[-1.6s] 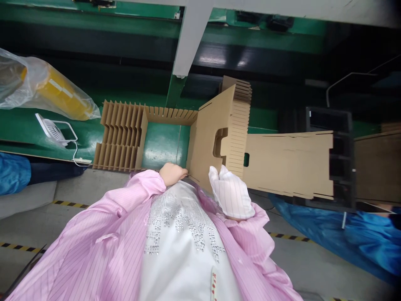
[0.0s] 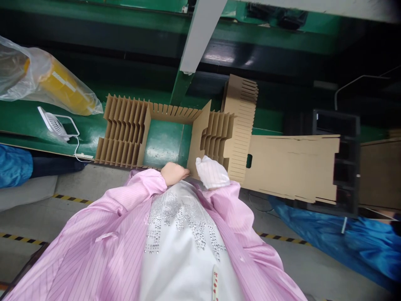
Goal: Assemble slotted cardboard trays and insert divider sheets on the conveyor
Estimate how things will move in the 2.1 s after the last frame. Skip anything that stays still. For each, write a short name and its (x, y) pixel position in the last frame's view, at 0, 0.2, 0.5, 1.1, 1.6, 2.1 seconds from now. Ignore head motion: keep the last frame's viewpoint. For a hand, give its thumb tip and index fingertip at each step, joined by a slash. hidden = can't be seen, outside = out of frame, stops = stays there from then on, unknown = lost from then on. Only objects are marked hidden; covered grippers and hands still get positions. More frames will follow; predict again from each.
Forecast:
notched cardboard divider sheet: (281, 166) (281, 166) (281, 166) (288, 164) (280, 165) (270, 166)

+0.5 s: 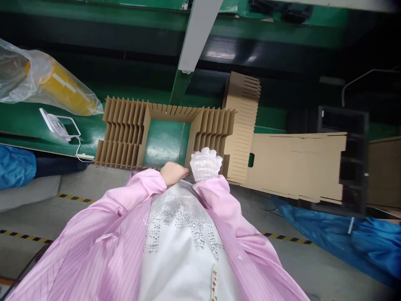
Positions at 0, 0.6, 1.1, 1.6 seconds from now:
notched cardboard divider sheet: (284, 165) (291, 163) (282, 164) (272, 165)
right hand: (195, 155)/(197, 159) (274, 177)/(285, 181) unknown

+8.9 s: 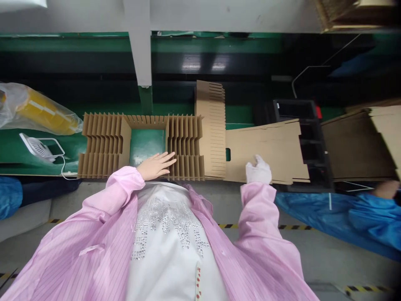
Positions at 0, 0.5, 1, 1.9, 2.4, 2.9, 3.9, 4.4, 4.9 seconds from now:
notched cardboard divider sheet: (257, 152) (260, 153) (246, 154) (226, 154) (213, 151) (189, 145) (175, 144) (165, 143) (165, 143)
left hand: (169, 171)/(177, 161) (168, 170)/(175, 159) (169, 170)/(174, 158) (170, 171)/(176, 160) (163, 169)/(168, 156) (158, 182)/(164, 177) (158, 178)/(163, 178) stops
right hand: (249, 164)/(254, 159) (253, 171)/(264, 167) unknown

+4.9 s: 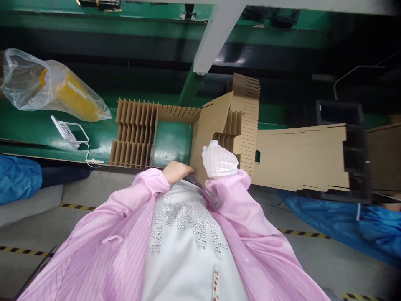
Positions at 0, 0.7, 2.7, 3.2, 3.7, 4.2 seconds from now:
notched cardboard divider sheet: (207, 135) (205, 134) (201, 137) (201, 140) (199, 138) (197, 140)
left hand: (190, 172)/(193, 173) (191, 172)/(193, 173) (192, 174)/(190, 176) (192, 177)/(193, 177) (188, 110)/(193, 104) (191, 114)/(191, 116)
right hand: (207, 149)/(210, 152) (207, 145)/(211, 148) (202, 154)/(201, 151) (200, 135)/(205, 143) (206, 122)/(207, 129) (204, 127)/(206, 133)

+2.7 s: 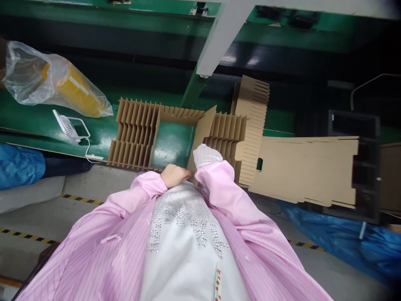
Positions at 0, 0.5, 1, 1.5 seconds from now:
left hand: (189, 177)/(187, 178) (189, 180)/(190, 181) (189, 111)/(196, 105) (193, 115)/(193, 118)
right hand: (200, 158)/(200, 155) (200, 138)/(204, 147) (206, 126)/(207, 132) (204, 131)/(206, 137)

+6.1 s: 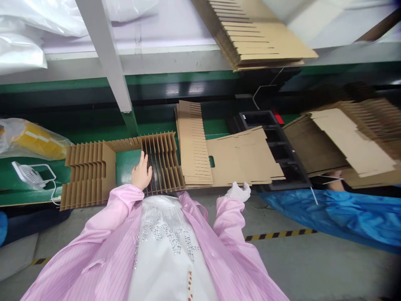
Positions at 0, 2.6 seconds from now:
notched cardboard divider sheet: (238, 159) (145, 166)
left hand: (150, 167)/(147, 156) (142, 198)/(145, 197)
right hand: (237, 177)/(245, 179) (147, 172)/(148, 174)

